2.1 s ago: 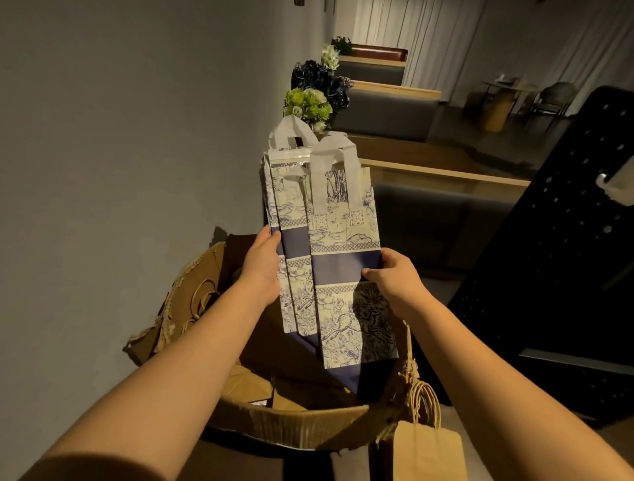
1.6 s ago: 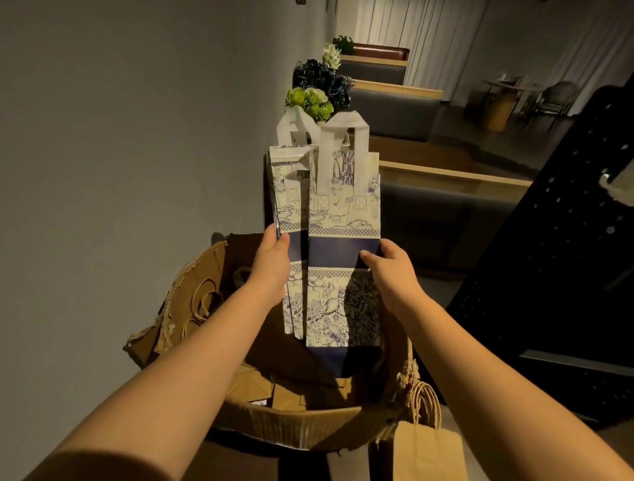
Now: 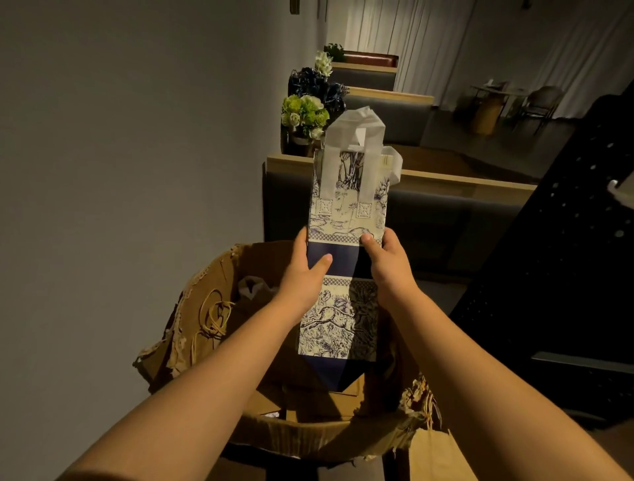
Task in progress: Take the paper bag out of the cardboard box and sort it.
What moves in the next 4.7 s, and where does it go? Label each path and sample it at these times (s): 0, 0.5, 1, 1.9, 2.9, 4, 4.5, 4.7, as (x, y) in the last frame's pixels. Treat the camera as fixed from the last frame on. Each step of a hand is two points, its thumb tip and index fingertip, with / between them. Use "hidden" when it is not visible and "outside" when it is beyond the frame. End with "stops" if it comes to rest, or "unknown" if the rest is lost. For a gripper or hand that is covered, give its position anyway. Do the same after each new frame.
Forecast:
stack of blue-and-white patterned bags: (344, 260) (354, 260) (425, 282) outside outside (604, 462) stops
left hand: (328, 255)/(309, 223) (339, 256)/(328, 224) (422, 280)/(424, 259) outside outside (573, 426)/(581, 429) (395, 326)/(400, 328) (322, 313)/(328, 311)
right hand: (363, 234)/(362, 227) (379, 244)/(376, 235) (473, 272)/(470, 250) outside outside (587, 426)/(585, 428) (411, 327)/(408, 330) (346, 330)/(343, 329)

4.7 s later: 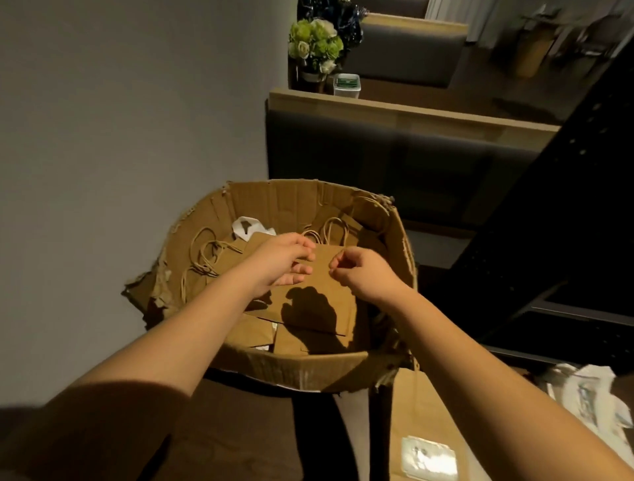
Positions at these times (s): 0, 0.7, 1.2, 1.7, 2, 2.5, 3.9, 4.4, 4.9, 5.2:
large brown paper bag: (297, 293) (282, 265) (265, 256) (238, 252) (257, 232) (340, 219) outside outside outside outside
left hand: (309, 251)/(316, 249) (262, 246)/(271, 251) (274, 254)/(265, 264) (208, 230)/(218, 222) (226, 220)/(226, 202) (296, 204)/(292, 183) outside outside outside outside
right hand: (332, 269)/(329, 268) (325, 309)/(306, 279) (288, 295)/(282, 290) (325, 288)/(339, 282) (317, 254)/(325, 258) (381, 236)/(383, 224) outside outside outside outside

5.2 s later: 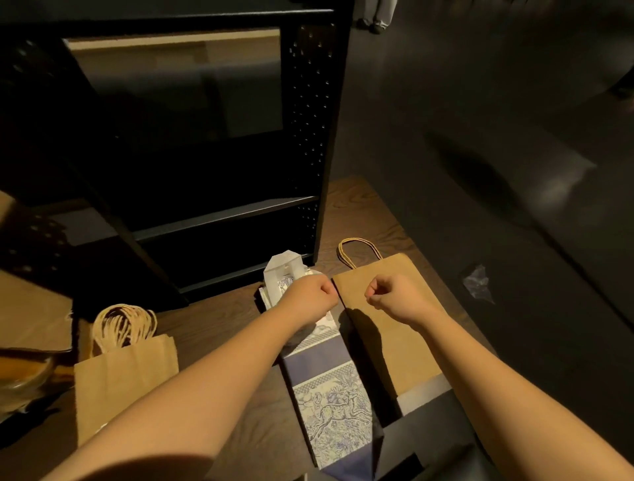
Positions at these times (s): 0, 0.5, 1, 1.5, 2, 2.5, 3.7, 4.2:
left hand: (331, 297)/(336, 302) (101, 297)/(101, 300) outside outside outside outside outside outside
right hand: (371, 298)/(369, 301) (158, 284)/(154, 286) outside outside outside/(2, 260) outside outside outside

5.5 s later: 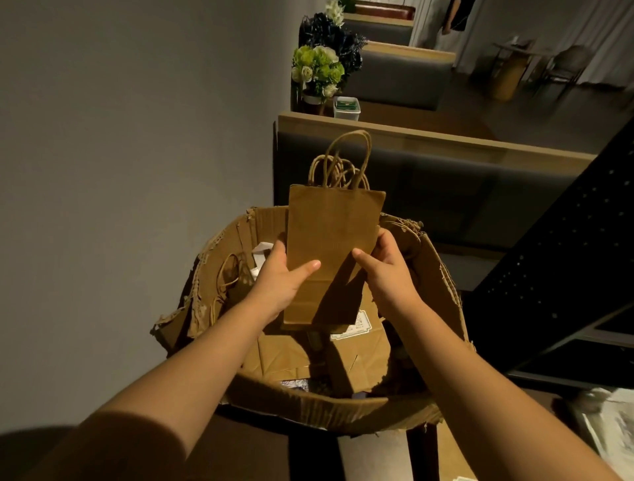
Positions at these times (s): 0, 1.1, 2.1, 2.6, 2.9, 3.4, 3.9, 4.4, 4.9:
bunch of small brown paper bags: (330, 256) (331, 274) (336, 256) (432, 258) (522, 332) (503, 480) outside outside (466, 473)
left hand: (318, 258)/(292, 237) (319, 272)/(310, 257) (324, 235)/(311, 224) (434, 260)/(394, 219) (548, 346)/(485, 268) outside/(481, 428) outside/(438, 450) (466, 450)/(440, 444) (492, 423)/(500, 434)
right hand: (353, 248)/(359, 231) (353, 258)/(359, 233) (366, 261)/(354, 254) (468, 254)/(472, 236) (585, 334)/(579, 302) (556, 471)/(554, 460) (500, 474)/(513, 469) (506, 461)/(501, 440) (550, 406)/(541, 406)

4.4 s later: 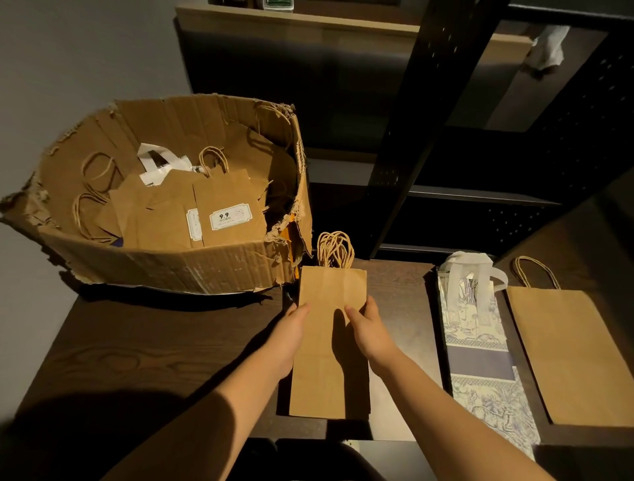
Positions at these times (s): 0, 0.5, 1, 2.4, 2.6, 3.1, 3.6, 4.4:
bunch of small brown paper bags: (331, 342) (332, 317) stops
bunch of small brown paper bags: (218, 210) (218, 210) (218, 210) (199, 169) (183, 174) (128, 162) (118, 151) (91, 98)
left hand: (313, 298)/(306, 302) (281, 252)/(286, 259) (170, 170)/(179, 177) (144, 181)/(154, 168) (145, 170)/(156, 153) (121, 152)/(124, 146) (107, 148)/(107, 146) (76, 107)/(69, 102)
right hand: (347, 304)/(354, 293) (346, 240)/(337, 240) (214, 178)/(226, 171) (210, 169)/(209, 159) (194, 173)/(202, 171) (212, 164)/(223, 164) (208, 244)/(218, 189) (228, 168)/(222, 159)

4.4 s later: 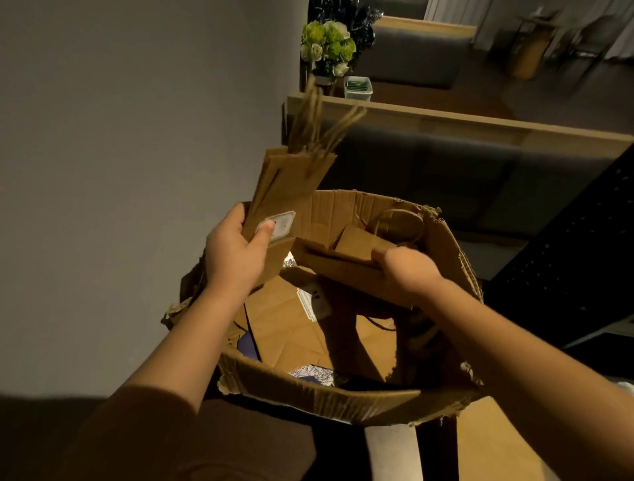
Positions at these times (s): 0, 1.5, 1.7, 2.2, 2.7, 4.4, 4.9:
bunch of small brown paper bags: (282, 210) (366, 268) (380, 279) (430, 241) outside outside outside
left hand: (269, 220)/(257, 211) (339, 225)/(349, 210) (365, 240)/(360, 218) (406, 221)/(392, 197) outside/(551, 244) unknown
right hand: (381, 273)/(371, 262) (366, 213)/(347, 206) (367, 216)/(351, 199) (445, 226)/(455, 210) outside outside outside

